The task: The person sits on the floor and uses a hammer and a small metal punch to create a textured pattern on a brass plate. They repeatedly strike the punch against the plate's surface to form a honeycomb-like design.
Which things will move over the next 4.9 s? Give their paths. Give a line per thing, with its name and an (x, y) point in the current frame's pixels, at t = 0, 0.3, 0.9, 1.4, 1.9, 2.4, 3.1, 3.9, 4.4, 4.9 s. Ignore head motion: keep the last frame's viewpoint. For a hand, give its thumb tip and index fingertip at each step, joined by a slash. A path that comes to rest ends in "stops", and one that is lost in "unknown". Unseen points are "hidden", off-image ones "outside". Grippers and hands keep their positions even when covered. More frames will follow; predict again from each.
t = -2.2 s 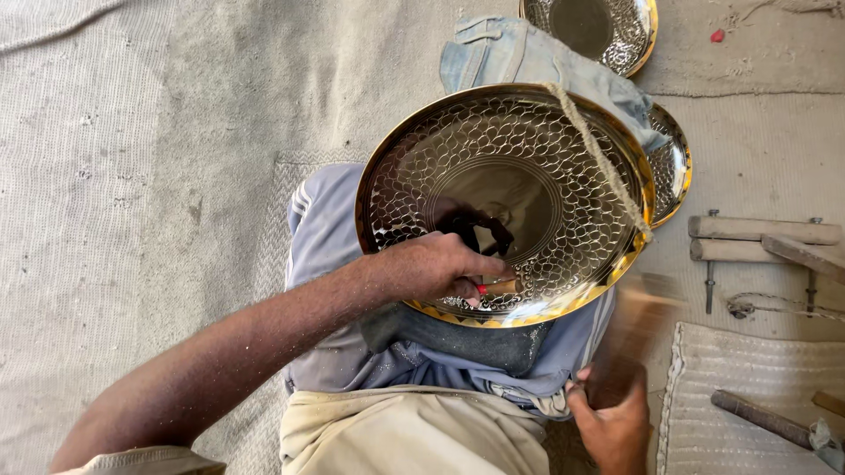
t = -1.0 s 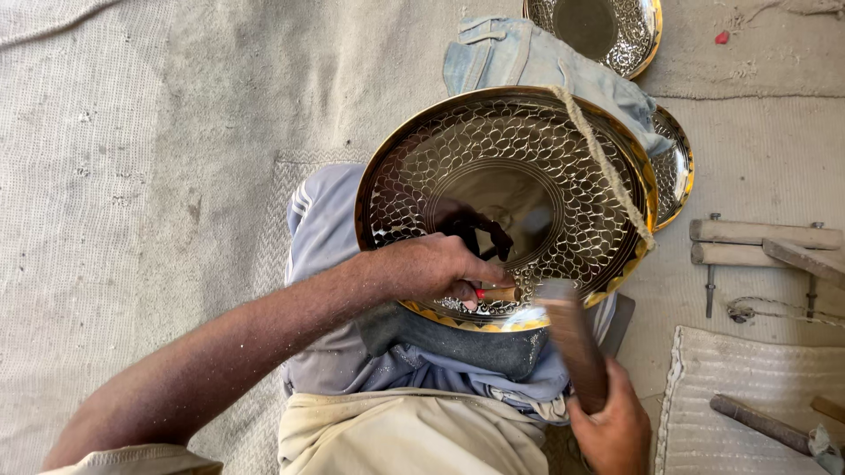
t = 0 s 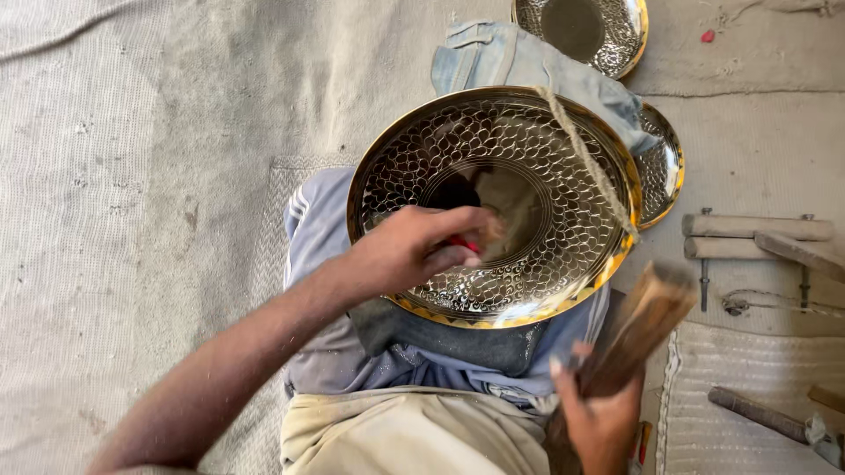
wooden bar mallet: (627, 346) (678, 232) (601, 256) (589, 291) (579, 271) (578, 286) (621, 261) (726, 250) (642, 261) (577, 298)
small punch with red band: (475, 240) (444, 266) (459, 273) (461, 273) (464, 262) (463, 267) (468, 262) (467, 259) (467, 264) (466, 268)
left hand: (472, 265)/(490, 222) (452, 283)/(447, 243) (462, 288)/(462, 255) (467, 288)/(466, 247) (466, 289)/(469, 251) (466, 284)/(464, 245) stops
right hand: (564, 373)/(602, 351) (596, 265)/(663, 241) (590, 312)/(613, 255) (611, 324)/(612, 246) (611, 325)/(614, 256) (613, 329)/(612, 264) (605, 322)/(616, 252) (621, 312)/(644, 276) (604, 313)/(632, 261) (604, 337)/(611, 270)

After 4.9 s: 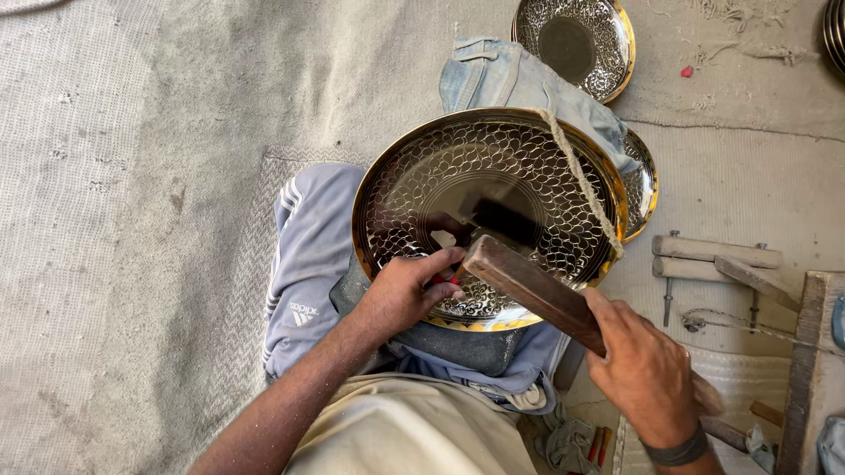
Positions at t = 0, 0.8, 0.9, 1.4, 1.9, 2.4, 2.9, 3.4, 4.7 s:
wooden bar mallet: (561, 306) (555, 301) (565, 296) (554, 320) (553, 316) (560, 311) (565, 391) (623, 394) (573, 382)
small punch with red band: (458, 274) (462, 270) (459, 272) (463, 280) (464, 278) (462, 271) (503, 316) stops
left hand: (458, 292)/(463, 250) (456, 289)/(467, 256) (459, 294)/(469, 258) (461, 301)/(470, 262) (460, 301)/(471, 260) (459, 291)/(472, 260) (481, 327)/(519, 311) (485, 331)/(526, 314) (483, 327)/(525, 315)
right hand: (584, 345)/(595, 281) (589, 349)/(596, 289) (582, 347)/(599, 290) (568, 355)/(592, 300) (572, 357)/(594, 301) (570, 358)/(593, 308) (540, 409)/(574, 398) (560, 403)/(603, 385) (559, 400)/(599, 381)

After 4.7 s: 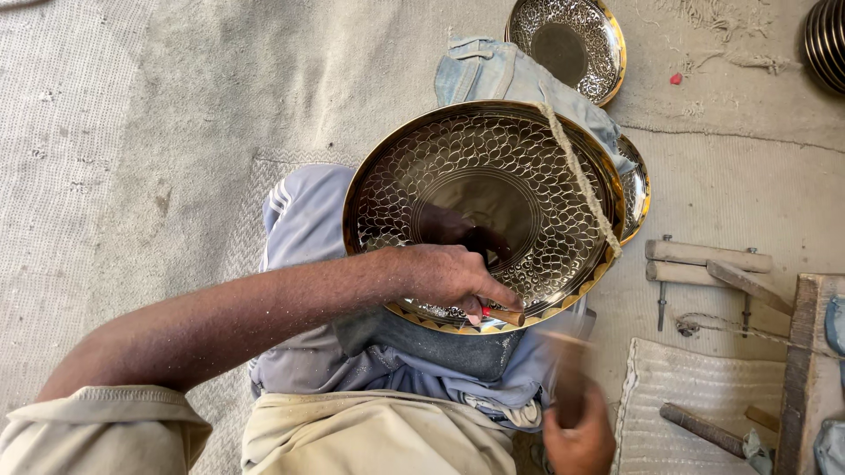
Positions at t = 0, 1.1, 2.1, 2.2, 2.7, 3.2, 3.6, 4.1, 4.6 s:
wooden bar mallet: (570, 383) (626, 321) (602, 333) (597, 330) (585, 310) (603, 296) (614, 298) (606, 313) (606, 353)
small punch with red band: (503, 315) (489, 273) (491, 274) (490, 269) (486, 271) (481, 272) (481, 273) (481, 273) (493, 277)
left hand: (479, 323)/(520, 311) (480, 297)/(496, 260) (481, 290)/(501, 254) (479, 292)/(500, 257) (478, 292)/(495, 263) (474, 294)/(484, 259) (476, 293)/(487, 258) (473, 295)/(488, 258) (485, 301)/(508, 274)
right hand: (556, 401)/(596, 381) (600, 354)/(623, 326) (613, 367)/(638, 318) (619, 370)/(654, 319) (610, 363)/(631, 309) (608, 349)/(624, 291) (605, 355)/(623, 300) (613, 361)/(622, 304) (560, 380)/(592, 358)

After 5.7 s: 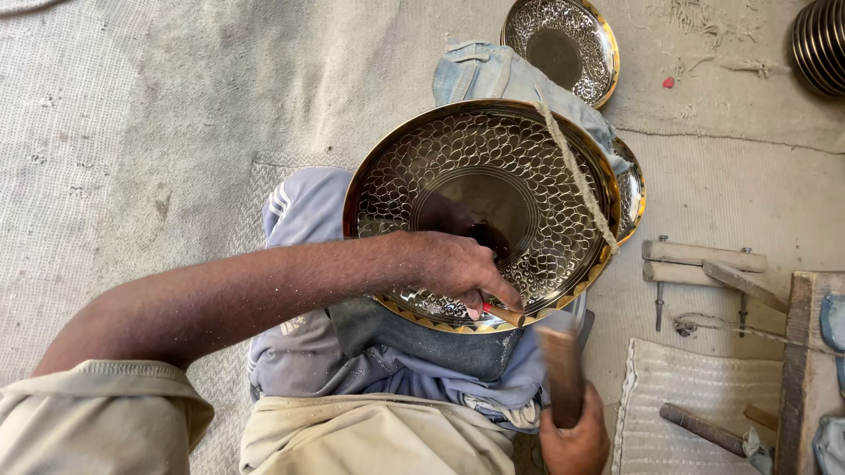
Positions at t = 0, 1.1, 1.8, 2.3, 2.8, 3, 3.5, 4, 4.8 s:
wooden bar mallet: (564, 379) (625, 407) (586, 393) (623, 408) (595, 343) (605, 320) (646, 329) (606, 323) (682, 322)
small punch with red band: (503, 314) (505, 315) (511, 315) (511, 320) (505, 257) (513, 267) (515, 272) (515, 272) (507, 266)
left hand: (481, 319)/(525, 313) (482, 324)/(526, 312) (489, 324)/(534, 314) (487, 324)/(529, 314) (498, 281)/(516, 240) (496, 284)/(531, 254) (493, 287)/(531, 262) (491, 285)/(533, 260) (490, 284)/(520, 255)
right hand: (540, 405)/(581, 380) (554, 404)/(600, 386) (553, 401)/(596, 389) (552, 405)/(589, 384) (572, 373)/(616, 342) (586, 354)/(623, 324) (607, 359)/(638, 317) (600, 360)/(633, 323) (605, 349)/(644, 318)

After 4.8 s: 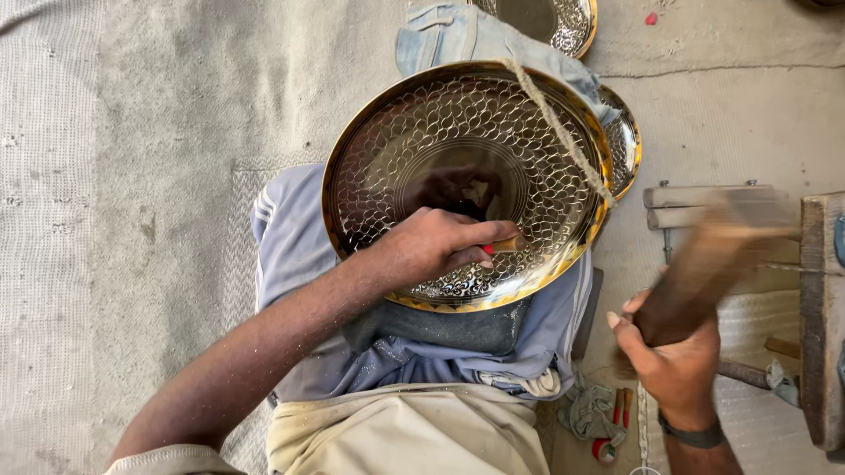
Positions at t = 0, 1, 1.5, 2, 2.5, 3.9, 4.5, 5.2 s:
wooden bar mallet: (693, 277) (623, 301) (700, 283) (586, 279) (582, 286) (628, 277) (653, 267) (571, 281)
small punch with red band: (500, 245) (498, 252) (492, 247) (488, 252) (482, 253) (479, 257) (471, 246) (468, 254)
left hand: (486, 267)/(513, 232) (481, 272)/(514, 239) (479, 268)/(498, 231) (474, 270)/(497, 235) (473, 269)/(499, 236) (463, 271)/(490, 238) (461, 272)/(476, 229) (456, 274)/(475, 237)
right hand: (615, 316)/(653, 278) (610, 328)/(642, 293) (612, 318)/(644, 291) (602, 317)/(629, 270) (610, 318)/(639, 268) (598, 322)/(618, 273) (599, 311)/(627, 269) (590, 316)/(610, 263)

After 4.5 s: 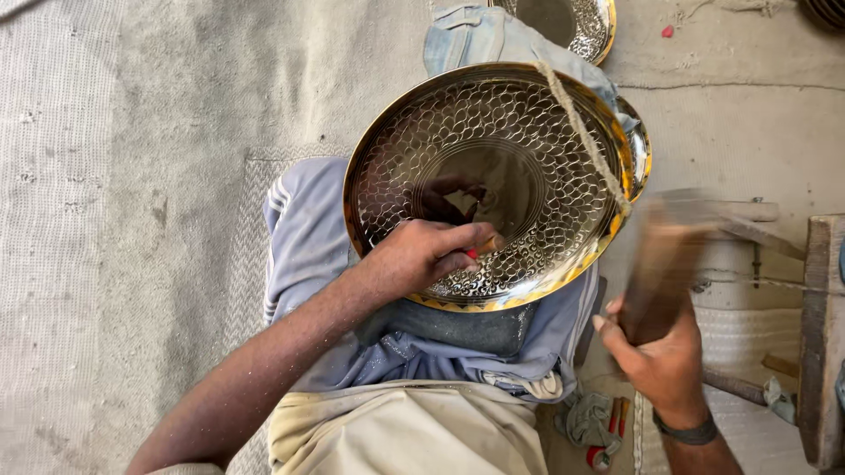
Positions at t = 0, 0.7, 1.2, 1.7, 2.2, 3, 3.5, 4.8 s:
wooden bar mallet: (659, 277) (576, 287) (726, 280) (547, 274) (536, 224) (566, 256) (537, 231) hidden
small punch with red band: (483, 247) (479, 254) (479, 245) (441, 250) (444, 246) (439, 251) (426, 243) hidden
left hand: (472, 272)/(489, 230) (466, 274)/(487, 238) (465, 265)/(487, 228) (448, 262)/(437, 235) (445, 260)/(438, 236) (443, 261)/(441, 229) (431, 253)/(425, 232) (439, 381)/(444, 350)
right hand: (604, 317)/(633, 277) (593, 322)/(617, 271) (615, 308)/(640, 293) (549, 329)/(578, 259) (597, 268)/(581, 198) (594, 288)/(578, 212) (597, 274)/(598, 214) (561, 302)/(584, 288)

